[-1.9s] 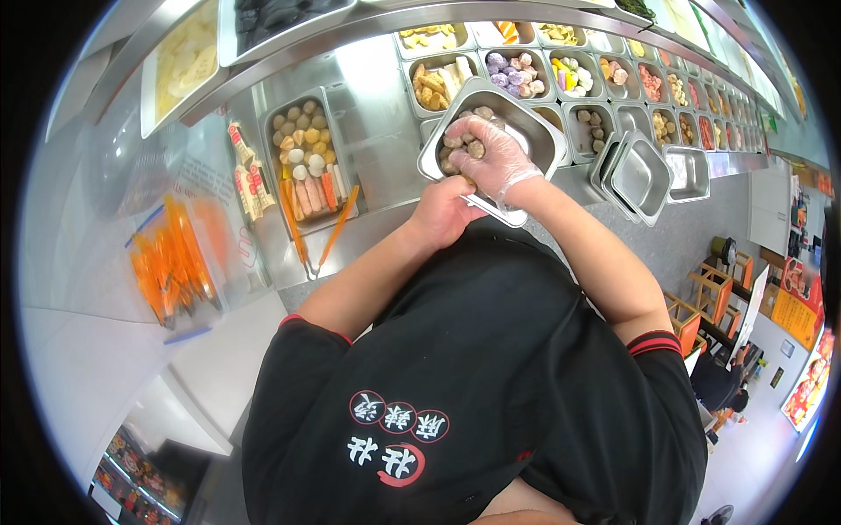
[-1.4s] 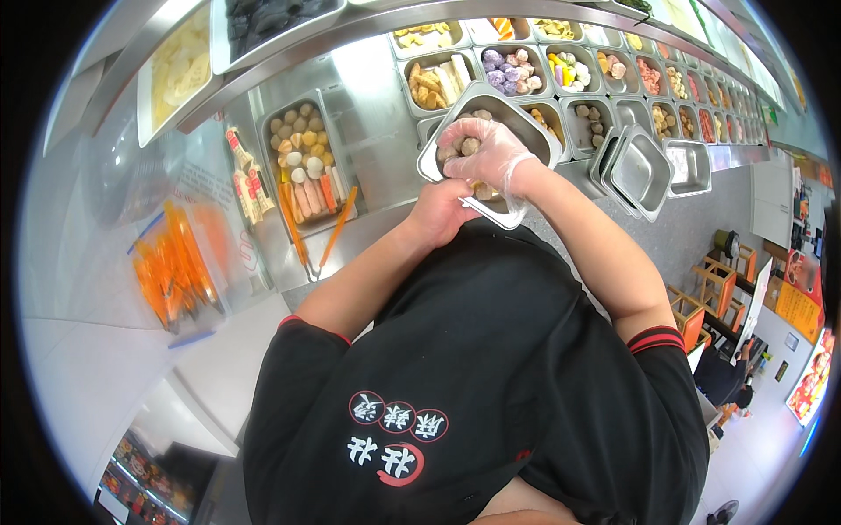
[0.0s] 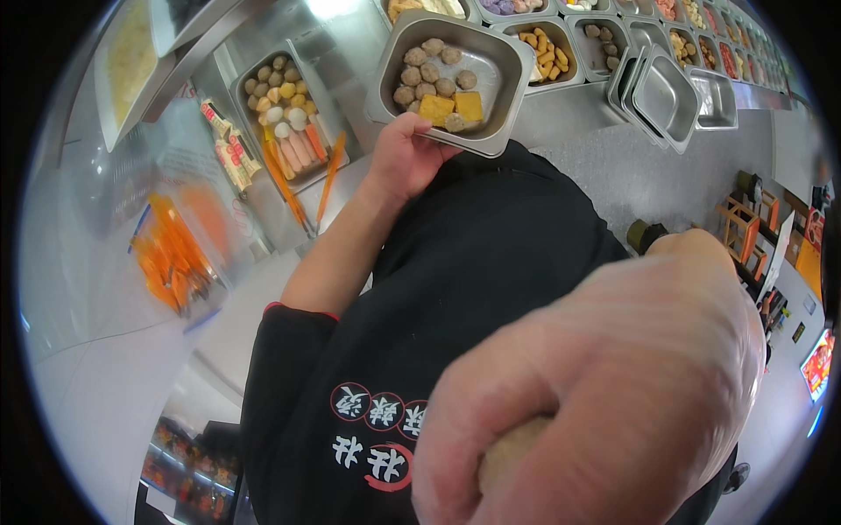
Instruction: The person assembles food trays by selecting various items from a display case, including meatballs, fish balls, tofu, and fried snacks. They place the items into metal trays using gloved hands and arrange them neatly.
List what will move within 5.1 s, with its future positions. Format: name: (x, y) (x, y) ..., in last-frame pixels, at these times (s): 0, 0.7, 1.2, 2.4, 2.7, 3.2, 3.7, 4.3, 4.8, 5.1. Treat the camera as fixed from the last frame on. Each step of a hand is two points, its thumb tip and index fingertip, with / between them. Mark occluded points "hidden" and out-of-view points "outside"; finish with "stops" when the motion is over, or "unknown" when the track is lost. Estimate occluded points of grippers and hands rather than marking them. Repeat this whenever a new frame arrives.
steel tray of meatballs and tofu: (451, 83) (474, 115) (466, 242) (470, 416) (444, 406) (447, 401) (449, 401) (450, 399) (464, 341) (487, 286)
handful of brown meatballs: (513, 454) (567, 322) (512, 349) hidden hidden hidden hidden hidden hidden hidden
single brown meatball: (455, 122) (460, 153) (434, 266) (444, 411) (420, 405) (412, 399) (407, 395) hidden hidden hidden
yellow tofu squares: (451, 109) (462, 137) (449, 257) (454, 413) (430, 405) (429, 396) (433, 400) (436, 400) (444, 343) (465, 293)
left hand: (427, 120)/(451, 100) (433, 148)/(468, 132) (419, 274)/(454, 229) (439, 425)/(469, 410) (420, 414)/(444, 396) (420, 403)/(439, 391) (425, 410)/(449, 389) (427, 405)/(447, 390) (433, 348)/(460, 334) (453, 296)/(481, 280)
right hand: (595, 522)/outside (562, 366)/(552, 306) (519, 349)/(527, 334) (418, 394)/(416, 390) (446, 420)/(451, 421) (424, 415)/(427, 411) (413, 396)/(415, 394) (444, 423)/(448, 424) (456, 357)/(457, 351) (471, 308)/(479, 290)

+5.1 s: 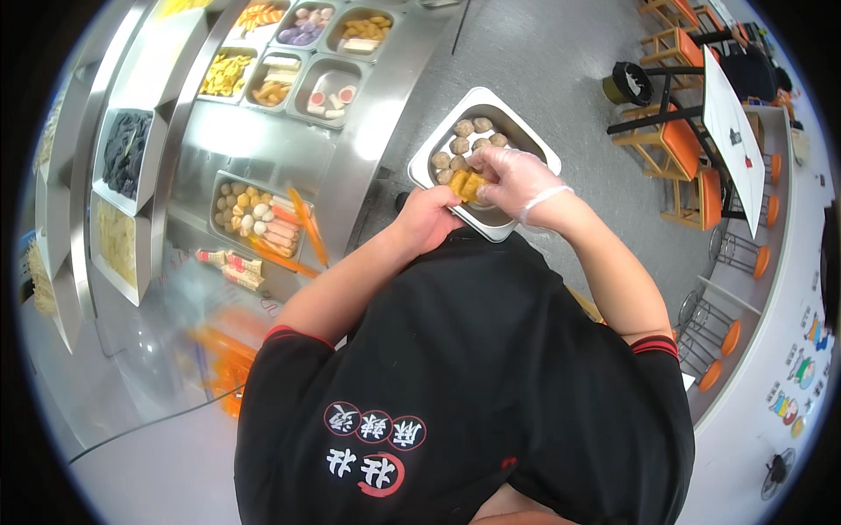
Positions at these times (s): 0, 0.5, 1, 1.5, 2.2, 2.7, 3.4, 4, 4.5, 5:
steel tray of meatballs and tofu: (482, 161) (386, 103) (324, 63) (322, 65) (306, 100) (306, 93) (312, 67) (306, 61) (279, 68) (272, 69)
yellow tofu squares: (468, 185) (381, 133) (331, 89) (344, 79) (332, 108) (332, 104) (336, 81) (328, 73) (301, 78) (294, 76)
left hand: (458, 197)/(478, 167) (375, 146)/(392, 116) (337, 99)/(342, 75) (331, 99)/(331, 77) (323, 132)/(324, 105) (323, 123)/(320, 98) (324, 99)/(327, 76) (314, 90)/(320, 66) (291, 98)/(292, 77) (286, 99)/(285, 77)
right hand: (488, 192)/(479, 171) (390, 132)/(384, 118) (344, 77)/(325, 80) (324, 52)/(315, 55) (293, 79)/(281, 73) (295, 81)/(283, 90) (298, 57)/(286, 64) (293, 50)/(291, 48) (272, 46)/(266, 43) (264, 47)/(262, 45)

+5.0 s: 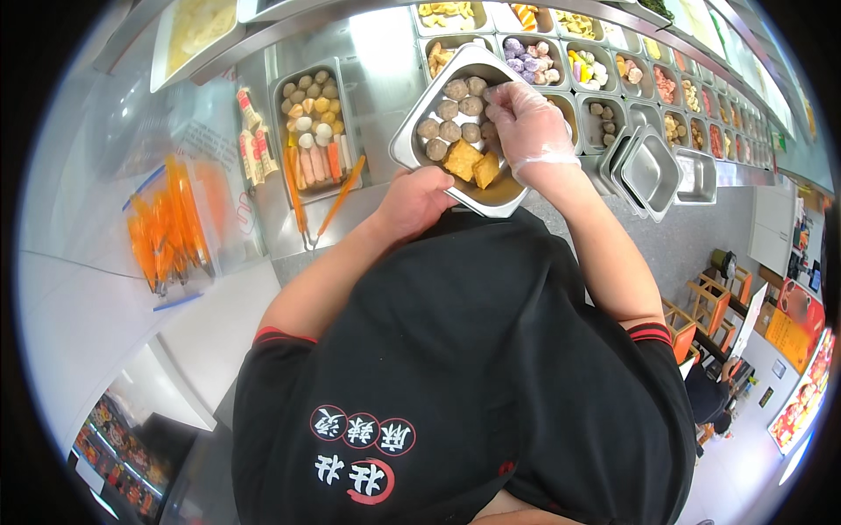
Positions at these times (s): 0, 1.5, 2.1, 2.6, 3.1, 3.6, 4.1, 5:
steel tray of meatballs and tofu: (470, 130) (472, 137) (455, 129) (475, 137) (494, 162) (443, 162) (420, 162) (447, 139)
yellow tofu squares: (472, 164) (472, 171) (459, 160) (481, 169) (485, 196) hidden hidden (459, 169)
left hand: (447, 176)/(467, 146) (447, 176)/(469, 147) (434, 165)/(462, 142) (451, 177)/(479, 153) (454, 196)/(484, 171) (414, 187)/(440, 180) (408, 173)/(427, 157) (439, 172)/(451, 152)
right hand: (492, 107)/(494, 97) (475, 115)/(480, 105) (523, 136)/(540, 133) (534, 143)/(533, 111) (445, 140)/(463, 124) (395, 172)/(407, 146) (395, 197)/(378, 169) (444, 155)/(430, 123)

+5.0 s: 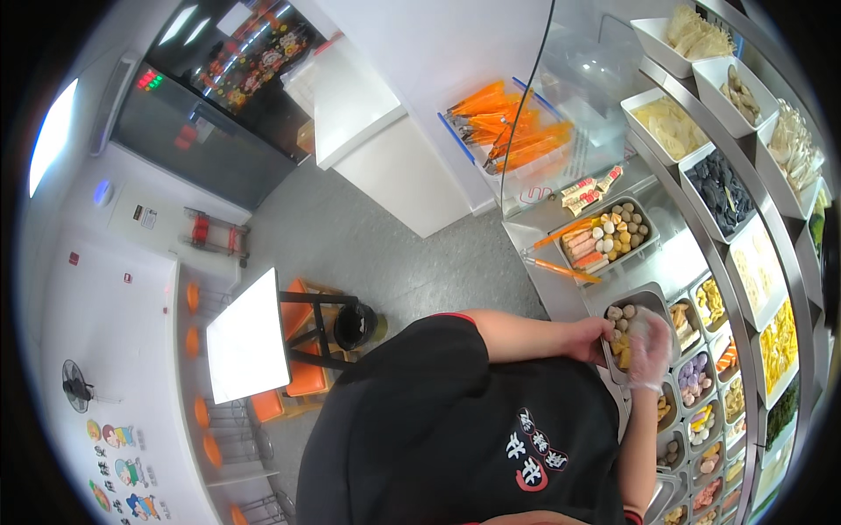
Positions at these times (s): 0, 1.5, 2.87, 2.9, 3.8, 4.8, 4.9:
steel tray of meatballs and tofu: (639, 333) (625, 294) (650, 293) (650, 293) (635, 288) (645, 283) (646, 283)
yellow tofu squares: (622, 349) (616, 305) (644, 306) (644, 306) (630, 302) (638, 297) (639, 296)
left hand: (611, 338)/(625, 342) (603, 294)/(608, 296) (621, 426)/(621, 416) (621, 425)/(620, 416) (614, 293)/(613, 300) (617, 283)/(617, 292) (617, 282)/(615, 293)
right hand: (632, 334)/(648, 317) (656, 452)/(676, 456) (693, 375)/(707, 381) (693, 377)/(703, 381) (628, 453)/(626, 454) (630, 434)/(628, 435) (645, 426)/(644, 428)

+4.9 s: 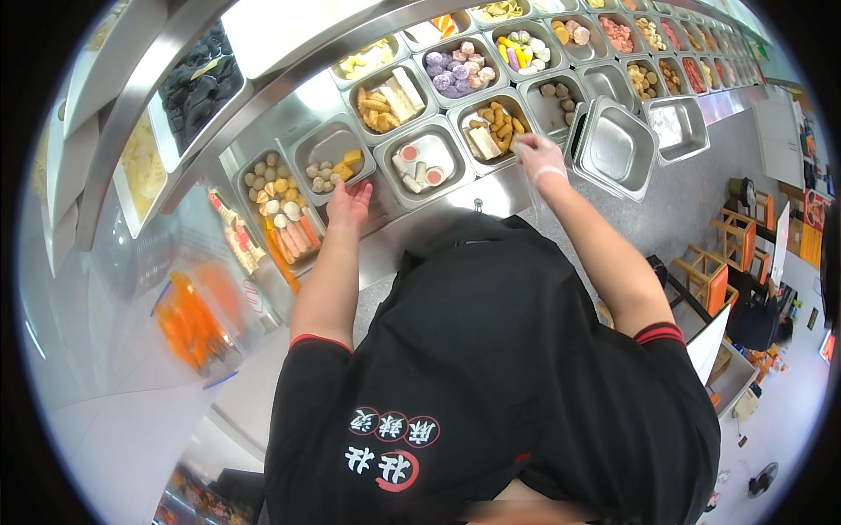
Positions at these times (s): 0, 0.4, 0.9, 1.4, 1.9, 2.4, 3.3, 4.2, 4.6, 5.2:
steel tray of small sausages and white sticks: (493, 130) (493, 130) (497, 126) (494, 138) (462, 225) (446, 257) (446, 245) (437, 231) (436, 227) (455, 237)
bunch of white food sticks: (484, 143) (484, 143) (483, 141) (473, 151) (440, 224) (420, 258) (415, 255) (410, 227) (408, 223) (424, 229)
left hand: (338, 179)/(350, 178) (348, 212)/(364, 216) (383, 213)/(397, 218) (461, 200)/(454, 185) (444, 253)/(441, 213) (433, 269)/(434, 225) (432, 260)/(436, 215) (413, 258)/(422, 216) (408, 254)/(416, 212) (418, 247)/(437, 206)
right hand: (514, 143)/(517, 140) (517, 97)/(513, 94) (509, 102)/(506, 96) (519, 99)/(515, 90) (473, 205)/(438, 191) (455, 218)/(417, 213) (445, 214)/(415, 203) (446, 230)/(433, 211) (468, 218)/(456, 196) (475, 214)/(466, 195)

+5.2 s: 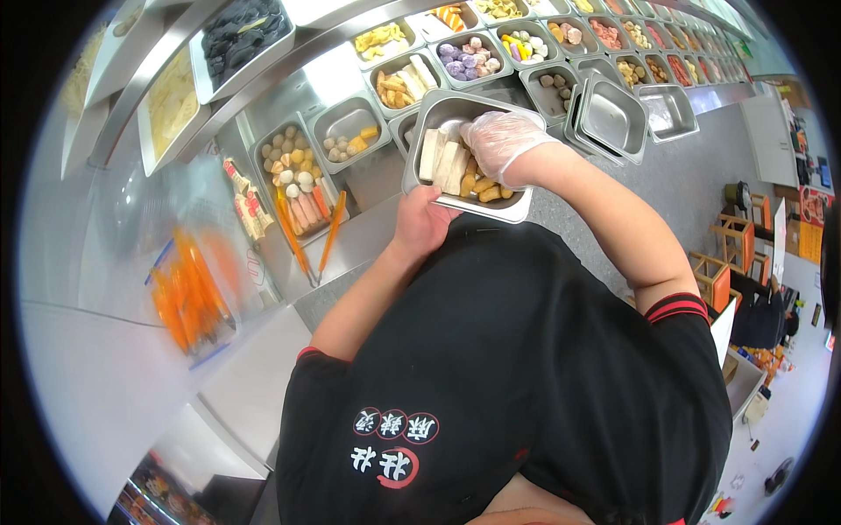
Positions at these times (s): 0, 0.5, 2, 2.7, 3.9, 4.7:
steel tray of small sausages and white sticks: (474, 156) (492, 149) (556, 90) (677, 85) (697, 113) (545, 98)
bunch of white food sticks: (443, 163) (463, 152) (536, 69) hidden hidden (515, 94)
left hand: (436, 186)/(453, 153) (458, 179)/(469, 151) (521, 83)/(510, 62) (679, 105)/(679, 50) (689, 146)/(700, 92) (514, 106)/(517, 88)
right hand: (489, 156)/(480, 143) (483, 157)/(488, 135) (531, 69)/(537, 63) (687, 85)/(666, 60) (692, 118)/(684, 90) (508, 103)/(522, 84)

